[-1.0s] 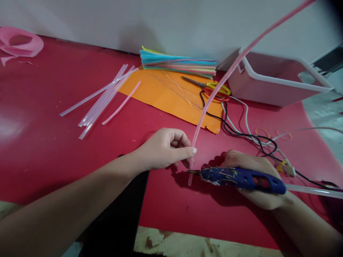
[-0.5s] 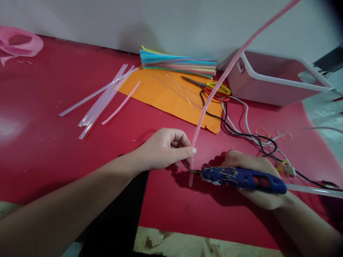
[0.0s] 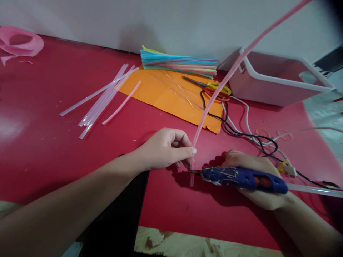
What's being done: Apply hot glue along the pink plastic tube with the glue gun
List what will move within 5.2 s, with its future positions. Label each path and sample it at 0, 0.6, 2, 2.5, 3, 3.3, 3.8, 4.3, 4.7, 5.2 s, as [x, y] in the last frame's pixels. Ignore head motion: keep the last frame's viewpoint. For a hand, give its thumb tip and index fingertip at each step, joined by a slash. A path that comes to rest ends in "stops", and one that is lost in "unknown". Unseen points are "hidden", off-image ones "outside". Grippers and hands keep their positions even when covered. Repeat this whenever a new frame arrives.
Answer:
long pink tube: [220, 88] [221, 88] [216, 87] [174, 86] [178, 92] [181, 96] [183, 98] [183, 95] [171, 101] [191, 84]
blue hot glue gun: [241, 178] [241, 177] hidden [266, 166] [264, 175] [250, 180] [245, 181] stops
left hand: [197, 154]/[189, 154] [197, 154]/[189, 154] [198, 153]/[189, 154] [192, 132]/[185, 136] [191, 123]/[186, 126] [198, 132]/[189, 131] [203, 134]/[189, 130] [204, 133]/[189, 131] [192, 133]/[184, 138] [202, 142]/[188, 135]

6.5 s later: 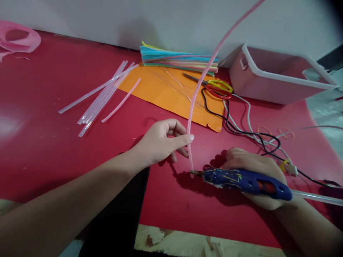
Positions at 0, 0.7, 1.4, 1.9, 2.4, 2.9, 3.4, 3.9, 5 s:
long pink tube: [202, 79] [200, 78] [207, 82] [211, 83] [188, 84] [188, 99] [212, 107] [203, 113] [254, 139]
blue hot glue gun: [244, 181] [246, 182] [245, 179] [248, 177] [269, 173] [272, 172] [260, 167] [254, 168] [312, 167]
left hand: [193, 138]/[184, 139] [193, 136]/[184, 137] [197, 141]/[185, 141] [207, 146]/[188, 145] [201, 138]/[187, 138] [197, 137]/[193, 135] [203, 158]/[201, 144] [198, 148]/[188, 131] [187, 163]/[198, 136]
right hand: [240, 189]/[223, 175] [244, 190]/[226, 178] [239, 186]/[225, 175] [238, 183]/[225, 175] [238, 170]/[235, 169] [239, 165]/[241, 168] [236, 166]/[237, 158] [235, 167]/[234, 162] [238, 157]/[242, 161]

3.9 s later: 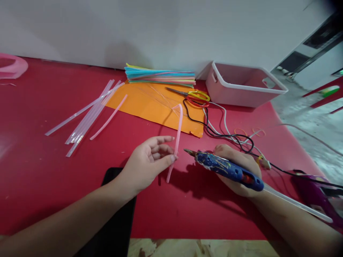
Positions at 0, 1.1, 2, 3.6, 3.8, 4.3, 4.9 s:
long pink tube: [180, 125] [222, 144] [243, 151] [241, 152] [241, 152] [242, 151] [235, 147]
blue hot glue gun: [227, 168] [266, 163] hidden [285, 175] [285, 175] [287, 175] [283, 171]
left hand: [179, 156]/[170, 142] [172, 171]/[175, 147] [188, 182]/[187, 171] [184, 178]/[190, 168] [185, 179]/[191, 170] [185, 178]/[191, 168] [176, 168]/[184, 167]
right hand: [213, 170]/[211, 165] [216, 160]/[219, 164] unknown

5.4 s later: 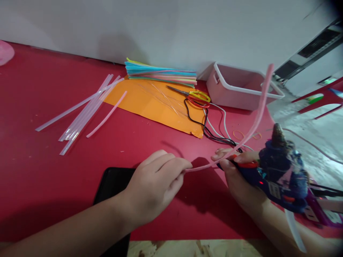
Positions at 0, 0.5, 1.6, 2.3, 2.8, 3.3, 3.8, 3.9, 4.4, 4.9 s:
long pink tube: [240, 146] [244, 140] [241, 140] [162, 133] [140, 109] [164, 103] [169, 106] stops
blue hot glue gun: [279, 171] hidden [246, 172] [246, 180] [246, 187] [230, 191] [228, 191] [228, 191] [226, 188] [226, 188]
left hand: [178, 170]/[188, 172] [183, 174]/[190, 176] [205, 199]/[195, 194] [182, 159]/[170, 160] [182, 144]/[168, 148] [180, 151]/[170, 154] [182, 157]/[171, 158] [182, 158]/[171, 159] [186, 159]/[172, 159] [187, 158]/[173, 158]

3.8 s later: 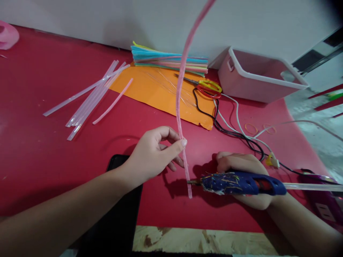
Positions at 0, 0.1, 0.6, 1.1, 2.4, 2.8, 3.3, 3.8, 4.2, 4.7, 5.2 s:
long pink tube: [179, 89] [179, 89] [179, 90] [178, 89] [172, 89] [174, 89] [174, 88] [175, 88] [175, 88] [177, 88] [167, 89]
blue hot glue gun: [240, 183] [239, 183] [238, 180] [237, 180] [236, 178] [236, 178] [236, 178] [235, 177] [236, 175] [237, 173] [242, 177]
left hand: [191, 146]/[179, 147] [191, 147]/[179, 147] [196, 147]/[180, 147] [197, 146]/[181, 146] [199, 143]/[182, 145] [199, 144]/[182, 146] [197, 143]/[181, 146] [197, 143]/[181, 145] [196, 144]/[182, 145] [198, 144]/[182, 146] [188, 138]/[178, 142]

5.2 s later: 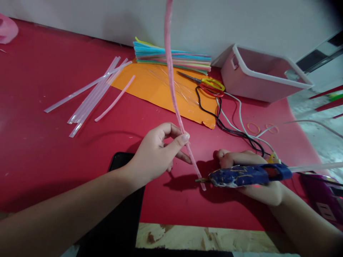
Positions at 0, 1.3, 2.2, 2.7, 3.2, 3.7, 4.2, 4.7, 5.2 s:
long pink tube: [172, 86] [179, 86] [172, 86] [155, 92] [175, 88] [195, 91] [198, 93] [200, 94] [203, 92]
blue hot glue gun: [247, 176] [241, 173] [274, 163] [298, 155] [272, 173] [249, 188] [249, 186] [250, 181] [247, 187]
left hand: [192, 136]/[181, 140] [191, 136]/[181, 141] [200, 134]/[184, 137] [198, 126]/[185, 131] [206, 134]/[185, 140] [208, 146]/[188, 148] [206, 148]/[188, 149] [206, 150]/[189, 150] [201, 144]/[185, 146]

